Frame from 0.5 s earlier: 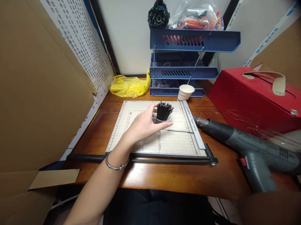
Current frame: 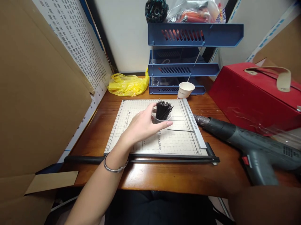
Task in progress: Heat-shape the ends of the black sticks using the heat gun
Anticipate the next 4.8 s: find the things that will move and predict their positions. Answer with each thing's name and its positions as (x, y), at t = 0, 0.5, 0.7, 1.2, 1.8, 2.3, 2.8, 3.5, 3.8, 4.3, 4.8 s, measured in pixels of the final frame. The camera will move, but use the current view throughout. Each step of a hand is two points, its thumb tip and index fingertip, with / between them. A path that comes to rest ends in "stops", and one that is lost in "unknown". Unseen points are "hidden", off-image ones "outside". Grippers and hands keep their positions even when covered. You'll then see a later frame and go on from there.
clear cup of black sticks: (162, 113) (163, 114) (162, 114) (161, 113) (160, 113) (161, 113) (162, 113) (154, 108) (154, 107) (157, 109) (158, 109)
small bunch of black sticks: hidden hidden hidden hidden (171, 109) (169, 112) (174, 106) (180, 112) (182, 124) (177, 122) (177, 123)
left hand: (174, 124)/(162, 105) (173, 122)/(164, 108) (173, 122)/(164, 109) (172, 122)/(162, 109) (172, 121)/(164, 107) (172, 121)/(164, 111) (173, 121)/(165, 107) (162, 113)/(153, 103) (161, 112)/(152, 103) (165, 115)/(157, 104) (166, 116)/(159, 104)

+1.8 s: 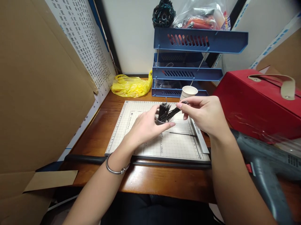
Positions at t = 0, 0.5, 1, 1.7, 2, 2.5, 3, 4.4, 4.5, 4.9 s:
clear cup of black sticks: (163, 116) (164, 116) (165, 115) (156, 110) (157, 109) (160, 111) (161, 111) (165, 116) (164, 116) (163, 120)
small bunch of black sticks: (174, 112) (173, 114) (178, 109) (183, 115) (184, 128) (179, 126) (179, 126) (179, 130) stops
thin black stick: hidden hidden hidden hidden hidden (176, 121) (177, 121) (202, 87) (193, 97) (187, 113)
left hand: (175, 124)/(167, 110) (175, 124)/(167, 113) (176, 124)/(168, 110) (165, 115)/(156, 105) (164, 114)/(155, 105) (168, 118)/(160, 106) (169, 118)/(162, 106) (172, 125)/(166, 106) (172, 127)/(166, 107) (170, 131)/(167, 111)
right hand: (175, 104)/(178, 109) (168, 109)/(171, 111) (178, 102)/(178, 107) (182, 108)/(187, 115) (175, 120)/(171, 120) (178, 121)/(174, 120) (189, 126)/(188, 129) (187, 108)/(190, 104) (181, 110)/(183, 107) (179, 122)/(173, 122)

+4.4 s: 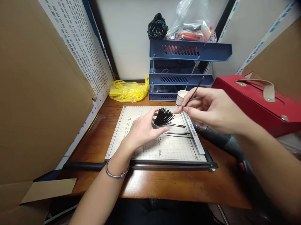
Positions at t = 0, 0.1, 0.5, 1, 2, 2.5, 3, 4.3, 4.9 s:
clear cup of black sticks: (162, 119) (162, 120) (160, 123) (160, 122) (161, 122) (160, 123) (161, 120) (153, 107) (157, 94)
small bunch of black sticks: (177, 126) (177, 126) (177, 126) (177, 126) (177, 126) (177, 126) (177, 126) (176, 133) (176, 131)
thin black stick: (193, 94) (186, 102) (182, 116) (165, 116) hidden hidden hidden hidden hidden
left hand: (169, 128)/(162, 110) (169, 130)/(163, 111) (168, 134)/(164, 115) (168, 130)/(163, 112) (167, 130)/(164, 113) (169, 130)/(163, 112) (170, 129)/(162, 111) (158, 112)/(149, 103) (162, 97)/(154, 92)
right hand: (181, 112)/(184, 109) (177, 114)/(178, 111) (175, 125)/(170, 125) (163, 113)/(160, 108) (168, 126)/(168, 132) (169, 116)/(170, 119) (176, 108)/(174, 110) (168, 123)/(168, 126) (187, 137)/(184, 134)

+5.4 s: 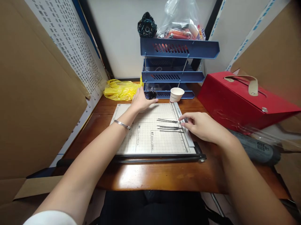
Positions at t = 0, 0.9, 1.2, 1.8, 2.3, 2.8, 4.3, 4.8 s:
small bunch of black sticks: (168, 127) (176, 128) (176, 129) (175, 129) (176, 128) (178, 128) stops
left hand: (158, 100)/(150, 85) (171, 130)/(172, 133) (172, 129)/(172, 133) (172, 130)/(171, 131) (172, 128)/(171, 130) (173, 127)/(174, 128) (173, 124)/(174, 127) (175, 124)/(176, 126)
right hand: (183, 123)/(179, 121) (182, 131)/(182, 134) (181, 131)/(181, 131) (181, 131)/(181, 135) (182, 128)/(182, 130) (183, 125)/(183, 127) unknown

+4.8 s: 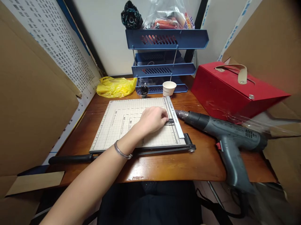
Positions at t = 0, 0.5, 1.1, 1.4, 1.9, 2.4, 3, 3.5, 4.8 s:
left hand: (165, 118)/(167, 120) (164, 117)/(166, 121) (167, 118)/(168, 120) (168, 118)/(170, 121) (169, 119)/(170, 119) (170, 123)/(170, 123) stops

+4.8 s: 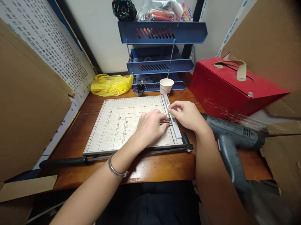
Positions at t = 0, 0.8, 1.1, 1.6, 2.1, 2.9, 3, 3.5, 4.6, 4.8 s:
left hand: (167, 123)/(168, 123) (159, 121)/(161, 123) (159, 121)/(161, 123) (164, 121)/(165, 123) (162, 121)/(162, 116) (167, 125)/(164, 118) (171, 131)/(165, 117) (176, 136)/(165, 118) (180, 141)/(165, 119) (179, 141)/(165, 120)
right hand: (170, 110)/(169, 113) (169, 122)/(166, 124) (172, 119)/(168, 121) (171, 113)/(170, 114) (170, 114)/(168, 115) (169, 121)/(164, 119) (169, 121)/(164, 119) (169, 117)/(166, 118) (173, 122)/(166, 120) (170, 121)/(166, 120)

